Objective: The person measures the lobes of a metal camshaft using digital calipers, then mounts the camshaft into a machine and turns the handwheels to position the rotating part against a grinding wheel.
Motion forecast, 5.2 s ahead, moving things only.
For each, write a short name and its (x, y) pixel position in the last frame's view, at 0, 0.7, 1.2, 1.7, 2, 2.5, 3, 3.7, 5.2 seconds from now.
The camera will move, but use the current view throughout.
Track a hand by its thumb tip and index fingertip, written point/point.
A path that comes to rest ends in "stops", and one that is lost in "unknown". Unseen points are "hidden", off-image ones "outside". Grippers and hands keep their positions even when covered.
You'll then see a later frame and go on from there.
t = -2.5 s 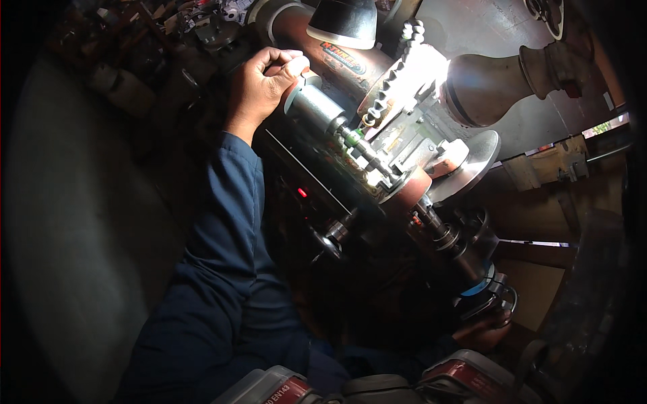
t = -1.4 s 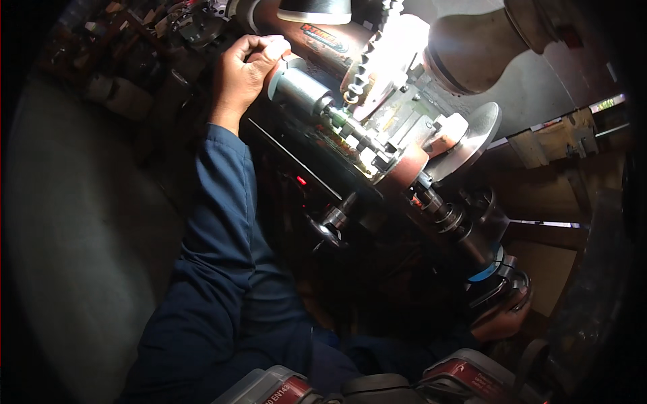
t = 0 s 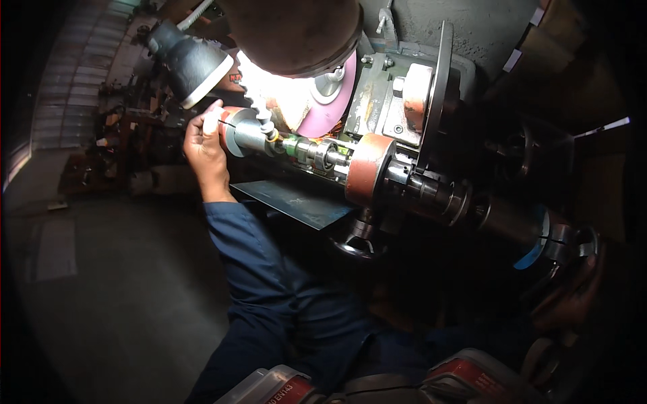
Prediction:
chrome spindle handwheel: (586, 252) (582, 255) (584, 253) (585, 251) (587, 257) (586, 249) (584, 235) (593, 243) (607, 248)
metal camshaft: (313, 154) (305, 155) (304, 155) (303, 154) (313, 148) (338, 138) (366, 125) (402, 112) (471, 101)
left hand: (211, 115)/(215, 114) (207, 115)/(213, 112) (207, 116)/(213, 115) (205, 114)/(215, 115) (211, 113)/(217, 110) (222, 109)/(228, 102) (233, 105)/(236, 99) (235, 104)/(228, 100) (232, 109)/(223, 105)

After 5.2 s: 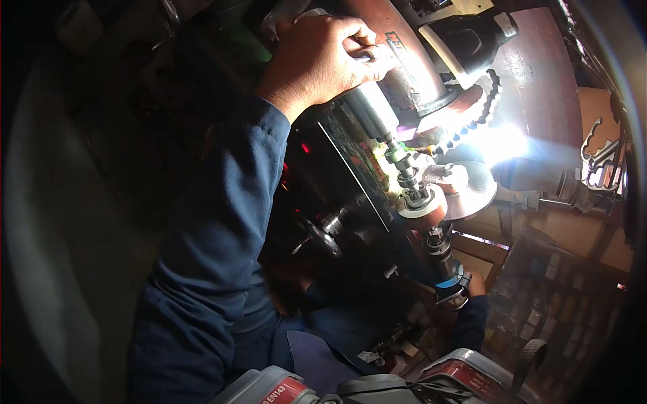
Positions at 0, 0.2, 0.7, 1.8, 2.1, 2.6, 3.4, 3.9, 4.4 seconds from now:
metal camshaft: (404, 167) (403, 168) (400, 167) (407, 171) (407, 170) (393, 165) (396, 168) (368, 153) (349, 140)
left hand: (373, 56)/(364, 39) (370, 53)/(359, 35) (369, 52)/(361, 39) (386, 57)/(373, 40) (372, 54)/(366, 39) (363, 54)/(361, 39) (371, 62)/(372, 36) (361, 58)/(360, 36) (353, 46)/(350, 32)
right hand: (463, 268)/(459, 273) (469, 279)/(468, 279) (459, 304)/(467, 297) (462, 273)/(455, 273) (463, 271)/(458, 271) (468, 299)/(470, 295) (471, 292)/(474, 286) (463, 300)/(469, 295) (463, 296)/(469, 291)

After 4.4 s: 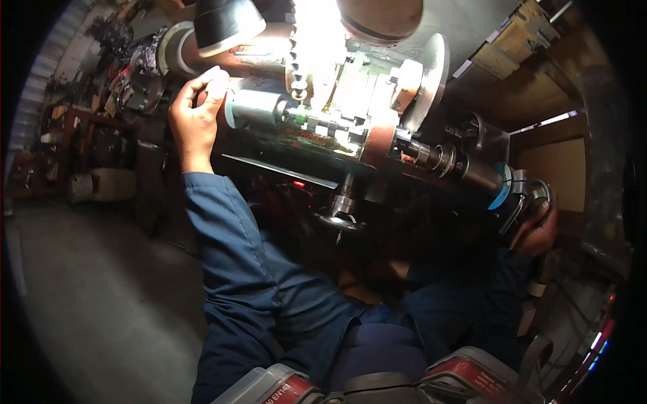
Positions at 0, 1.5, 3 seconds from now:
metal camshaft: (323, 123) (295, 127) hidden
left hand: (224, 82)/(219, 74) (206, 82)/(205, 75) (197, 86)/(195, 78)

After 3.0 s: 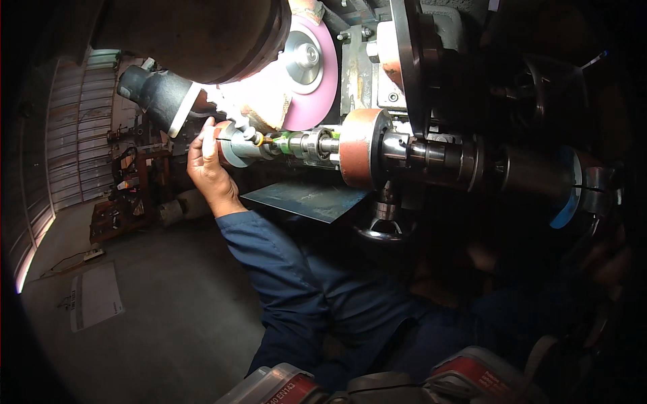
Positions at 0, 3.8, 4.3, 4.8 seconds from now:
left hand: (209, 133)/(210, 123) (220, 123)/(220, 114) stops

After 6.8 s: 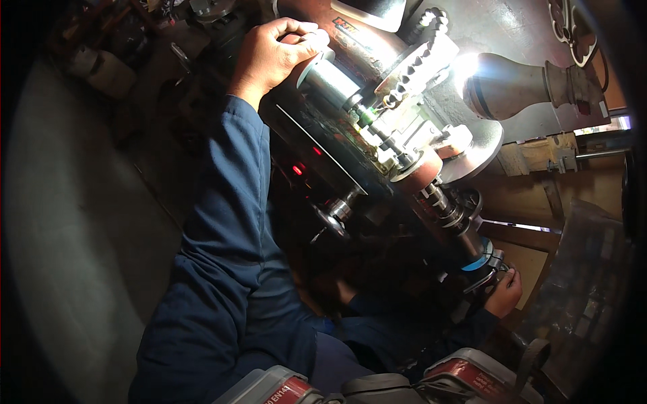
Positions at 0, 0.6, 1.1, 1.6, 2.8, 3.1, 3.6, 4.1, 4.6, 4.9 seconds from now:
metal camshaft: (382, 136) (398, 137) (406, 139) (400, 140) (389, 133) (371, 123) (357, 121) (353, 122) (341, 119) (334, 115)
left hand: (315, 43)/(310, 31) (321, 42)/(312, 32) (306, 36)/(305, 31) (318, 43)/(311, 35) (324, 43)/(312, 32) (306, 30)/(295, 26) (288, 31)/(288, 33) (290, 23)/(291, 17) (291, 26)/(283, 14) (289, 23)/(284, 21)
right hand: (511, 268)/(510, 264) (514, 267)/(512, 269) (511, 286)/(514, 279) (497, 296)/(504, 293) (473, 279)/(485, 281) (498, 287)/(511, 285) (493, 293)/(502, 288) (490, 298)/(501, 292) (504, 281)/(507, 276) (497, 286)/(499, 284)

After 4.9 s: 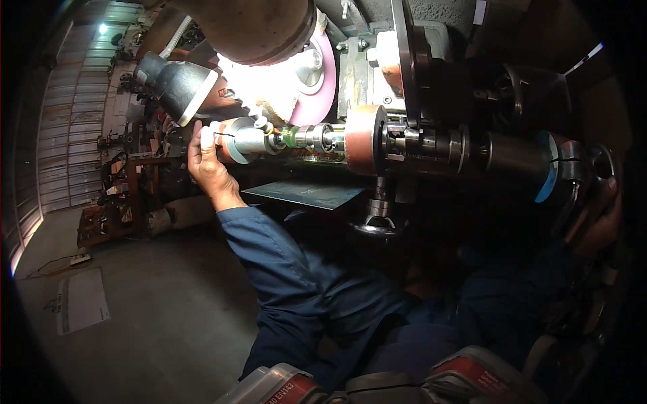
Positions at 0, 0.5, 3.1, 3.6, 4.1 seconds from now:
metal camshaft: (309, 136) (308, 139) hidden hidden (329, 134)
right hand: (609, 178)/(612, 169) (612, 191)/(612, 186) unknown

